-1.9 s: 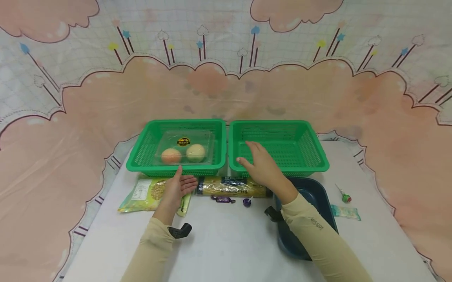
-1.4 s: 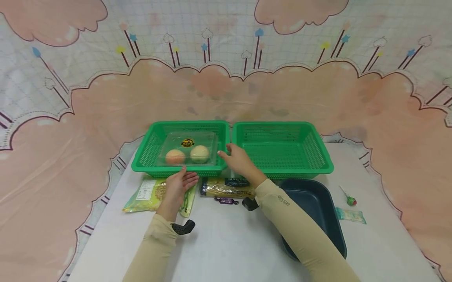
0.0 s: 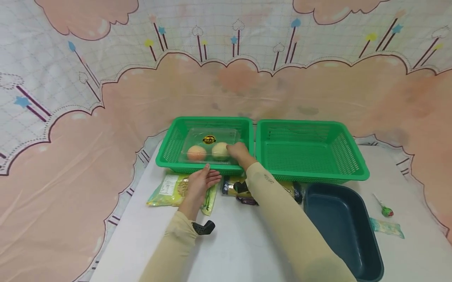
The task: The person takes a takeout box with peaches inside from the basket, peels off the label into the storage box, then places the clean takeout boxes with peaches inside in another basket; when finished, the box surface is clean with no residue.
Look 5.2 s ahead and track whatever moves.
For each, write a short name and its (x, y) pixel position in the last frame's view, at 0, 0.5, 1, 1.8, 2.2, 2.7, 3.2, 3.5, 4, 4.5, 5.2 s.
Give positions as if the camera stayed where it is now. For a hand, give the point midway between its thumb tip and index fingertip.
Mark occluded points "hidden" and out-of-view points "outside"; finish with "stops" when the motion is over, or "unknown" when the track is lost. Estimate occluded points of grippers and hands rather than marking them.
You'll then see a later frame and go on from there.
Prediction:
clear plastic takeout box with two peaches: (209, 146) (212, 143) (227, 141) (253, 164) (258, 181) (261, 209) (261, 220) (261, 222) (261, 225) stops
round black and gold sticker label: (209, 139) (210, 135) (227, 131) (252, 155) (258, 172) (259, 200) (258, 209) (258, 212) (260, 217) stops
left hand: (208, 167) (208, 167) (208, 167) (207, 167) (208, 167) (208, 167) (208, 167) (208, 167) (208, 167) (209, 169) (229, 197)
right hand: (226, 145) (228, 140) (250, 145) (281, 170) (289, 188) (291, 214) (291, 227) (289, 224) stops

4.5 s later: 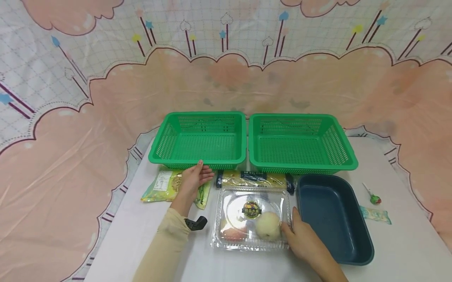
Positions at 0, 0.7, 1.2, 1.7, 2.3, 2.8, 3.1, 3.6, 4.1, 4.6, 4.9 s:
round black and gold sticker label: (251, 210) (251, 210) (251, 210) (251, 210) (251, 210) (251, 211) (250, 209) (251, 209) (251, 209) (252, 208) (265, 187)
left hand: (202, 165) (222, 192) stops
right hand: (284, 214) (283, 213) (282, 212) (272, 180) (252, 199) (251, 210) (252, 206) (254, 201) (253, 202) (249, 203) (262, 181)

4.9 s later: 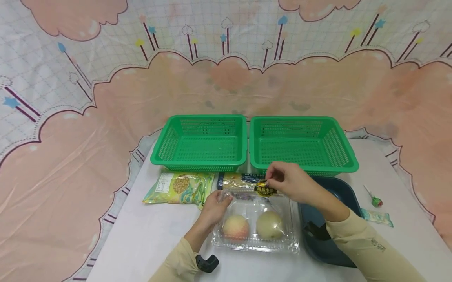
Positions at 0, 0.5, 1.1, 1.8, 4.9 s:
round black and gold sticker label: (266, 189) (312, 184) (320, 207) (318, 213) (320, 214)
right hand: (262, 182) (306, 178) (314, 202) (315, 209) (345, 150)

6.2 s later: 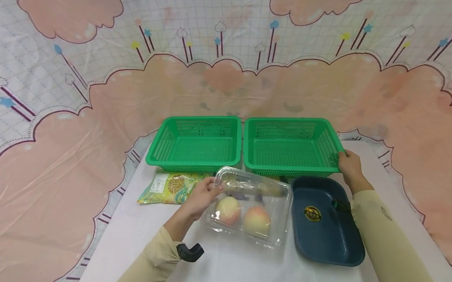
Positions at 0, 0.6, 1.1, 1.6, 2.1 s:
clear plastic takeout box with two peaches: (249, 208) (261, 147) (275, 136) (282, 148) hidden
left hand: (218, 184) (229, 133) (245, 126) (254, 133) unknown

